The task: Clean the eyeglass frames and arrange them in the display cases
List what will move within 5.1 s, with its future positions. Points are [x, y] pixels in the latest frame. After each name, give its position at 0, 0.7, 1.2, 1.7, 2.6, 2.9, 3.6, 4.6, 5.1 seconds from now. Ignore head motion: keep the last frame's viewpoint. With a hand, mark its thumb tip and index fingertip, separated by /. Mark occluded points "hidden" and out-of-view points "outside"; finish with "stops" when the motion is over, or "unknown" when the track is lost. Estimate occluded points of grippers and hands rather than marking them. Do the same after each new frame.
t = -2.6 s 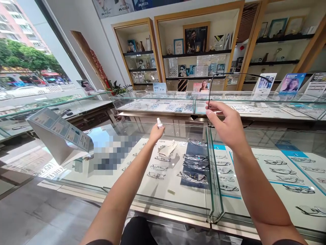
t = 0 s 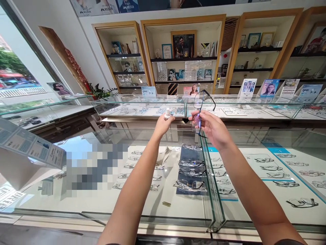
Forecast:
dark-framed eyeglasses: [200, 114] [198, 113] [198, 112] [199, 112] [197, 116] [195, 118] [187, 122] [188, 121] [191, 120]
small white spray bottle: [168, 115] [162, 134] stops
cream cleaning cloth: [163, 157] [163, 157] [163, 157] [165, 154] [179, 123] [180, 117] [177, 117] [183, 114] [185, 112]
left hand: [172, 117]/[171, 119] [167, 135]/[165, 134] [167, 144]/[163, 140] [175, 155]/[173, 149] [170, 110]/[168, 111] [174, 107]/[171, 111] [182, 110]/[176, 108] [190, 111]/[185, 115] [187, 115]/[184, 112]
right hand: [199, 113]/[191, 115] [197, 114]/[190, 116] [197, 114]/[191, 116] [197, 113]/[192, 116] [195, 115]/[189, 119] [193, 117]/[187, 122] [186, 124]/[181, 130] [188, 123]/[183, 131] [191, 122]/[186, 129]

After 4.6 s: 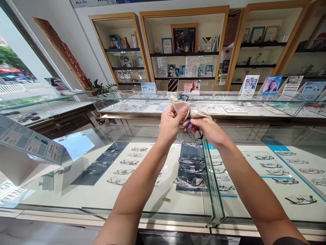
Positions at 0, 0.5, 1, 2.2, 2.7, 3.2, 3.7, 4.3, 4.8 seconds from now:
dark-framed eyeglasses: [189, 117] [192, 116] [190, 120] [194, 113] [203, 107] [200, 108] [203, 105] [202, 106] [184, 96]
cream cleaning cloth: [184, 109] [186, 107] [183, 112] [185, 107] [195, 119] [197, 122] [197, 118] [194, 118] [186, 112]
left hand: [191, 107]/[186, 111] [188, 111]/[185, 108] [182, 103]/[182, 111] [182, 100]/[187, 106] [193, 110]/[195, 121] [200, 114]/[198, 123] [206, 116]/[203, 121] [198, 111]/[200, 119] [183, 99]/[187, 107]
right hand: [188, 120]/[184, 127] [191, 119]/[186, 125] [190, 123]/[187, 132] [195, 115]/[191, 123] [204, 105]/[198, 108] [198, 109]/[191, 108] [203, 106]/[195, 105] [201, 108]/[192, 110] [200, 117]/[197, 110]

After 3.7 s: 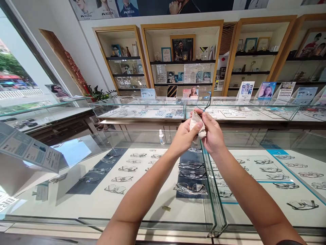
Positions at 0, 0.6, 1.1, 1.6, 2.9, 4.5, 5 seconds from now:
dark-framed eyeglasses: [202, 112] [201, 113] [184, 103] [192, 108] [197, 114] [205, 121] [201, 126]
cream cleaning cloth: [197, 125] [194, 124] [186, 119] [193, 120] [195, 128] [144, 164] [130, 168]
left hand: [205, 122]/[202, 126] [197, 117]/[199, 124] [183, 106]/[187, 114] [191, 112]/[197, 113] [195, 116]/[198, 123] [129, 149]/[135, 149] [165, 118]/[148, 96]
right hand: [202, 113]/[194, 111] [200, 114]/[192, 116] [200, 123]/[196, 116] [201, 117]/[202, 119] [197, 116]/[195, 119] [207, 113]/[205, 118] [202, 122]/[202, 128]

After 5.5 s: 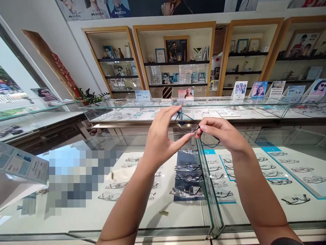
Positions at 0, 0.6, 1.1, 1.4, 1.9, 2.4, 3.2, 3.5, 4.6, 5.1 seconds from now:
dark-framed eyeglasses: [198, 127] [178, 110] [186, 110] stops
left hand: [193, 134]/[185, 108] [175, 116]/[155, 104] [178, 118]/[164, 105] [178, 117]/[165, 105] [178, 117]/[164, 104] [178, 117]/[165, 104] [178, 117]/[165, 104] [178, 117]/[165, 104] [178, 117]/[164, 103] [181, 118]/[166, 104]
right hand: [199, 126]/[201, 136] [198, 121]/[205, 108] [204, 115]/[210, 104] [204, 116]/[209, 104] [204, 116]/[208, 105] stops

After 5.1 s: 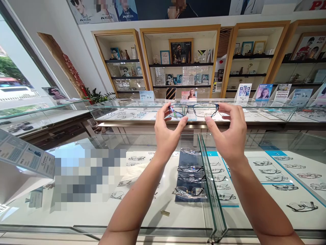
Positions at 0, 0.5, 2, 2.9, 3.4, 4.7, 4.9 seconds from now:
dark-framed eyeglasses: [193, 110] [188, 111] [188, 114] [196, 115] [196, 117] stops
left hand: [187, 117]/[172, 103] [185, 117]/[164, 104] [187, 121]/[165, 105] [192, 120]/[177, 106] [192, 122]/[176, 104] [196, 124]/[194, 128] [198, 124]/[196, 129]
right hand: [208, 117]/[215, 107] [204, 119]/[211, 108] [221, 111]/[212, 109] [225, 110]/[211, 110] [217, 113]/[209, 111] [200, 122]/[198, 124] [197, 125]/[196, 126]

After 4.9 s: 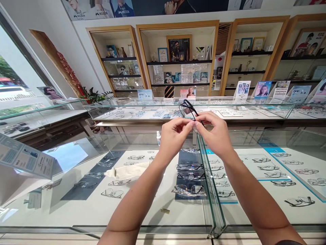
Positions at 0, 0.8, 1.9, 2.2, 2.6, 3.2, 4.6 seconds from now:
dark-framed eyeglasses: [193, 116] [190, 125] [189, 140] [188, 137] [189, 134] [189, 138] [191, 151]
left hand: [196, 122]/[195, 127] [188, 125]/[187, 128] [187, 138]/[185, 140] [188, 135]/[184, 137] [191, 134]/[186, 136] [190, 137]/[187, 139] [191, 148]/[191, 146]
right hand: [195, 123]/[194, 124] [195, 124]/[195, 131] [200, 139]/[198, 127] [195, 137]/[196, 124] [193, 135]/[195, 122] [195, 131]/[199, 118] [195, 129]/[198, 124]

